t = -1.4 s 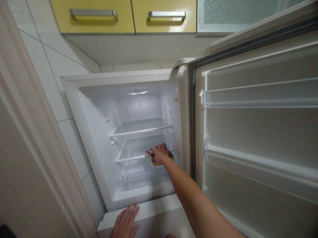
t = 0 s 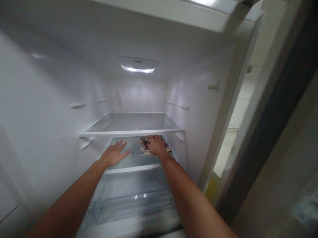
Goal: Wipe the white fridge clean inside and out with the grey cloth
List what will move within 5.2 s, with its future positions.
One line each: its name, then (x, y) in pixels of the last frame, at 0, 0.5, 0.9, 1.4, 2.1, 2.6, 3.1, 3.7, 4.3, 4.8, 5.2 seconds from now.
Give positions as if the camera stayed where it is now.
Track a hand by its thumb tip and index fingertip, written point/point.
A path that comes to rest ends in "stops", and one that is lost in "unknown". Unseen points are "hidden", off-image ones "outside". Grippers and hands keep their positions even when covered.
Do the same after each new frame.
grey and cream patterned cloth: (155, 145) (151, 141) (152, 144) (159, 158) (157, 154) (157, 154) (156, 153) (138, 144) (148, 161) (145, 144) (135, 156)
left hand: (131, 152)/(126, 143) (130, 143)/(127, 139) (127, 147)/(125, 143) (125, 166)/(121, 155) (121, 158)/(119, 149) (122, 158)/(120, 149) (122, 158)/(120, 149) (123, 157)/(120, 143) (124, 161)/(124, 155) (122, 162)/(124, 156) (120, 163)/(122, 158)
right hand: (147, 144)/(149, 139) (143, 137)/(144, 136) (142, 141)/(146, 138) (148, 157)/(152, 152) (147, 152)/(150, 148) (146, 150)/(150, 146) (145, 149)/(148, 144) (128, 142)/(131, 137) (140, 160)/(141, 155) (135, 142)/(137, 139) (123, 157)/(125, 152)

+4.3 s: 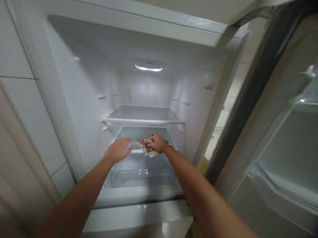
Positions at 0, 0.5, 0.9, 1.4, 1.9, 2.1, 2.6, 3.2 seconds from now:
grey and cream patterned cloth: (152, 147) (150, 134) (141, 142) (154, 144) (144, 134) (143, 134) (149, 144) (151, 135)
left hand: (133, 145)/(132, 141) (130, 145)/(132, 141) (129, 146)/(131, 143) (128, 145)/(128, 148) (128, 146)/(128, 148) (129, 146)/(129, 146) (128, 145)/(129, 146) (129, 146)/(131, 142)
right hand: (146, 145)/(146, 142) (141, 132)/(143, 129) (132, 142)/(133, 138) (145, 142)/(147, 138) (136, 132)/(137, 129) (134, 132)/(135, 129) (140, 142)/(141, 138) (143, 132)/(144, 129)

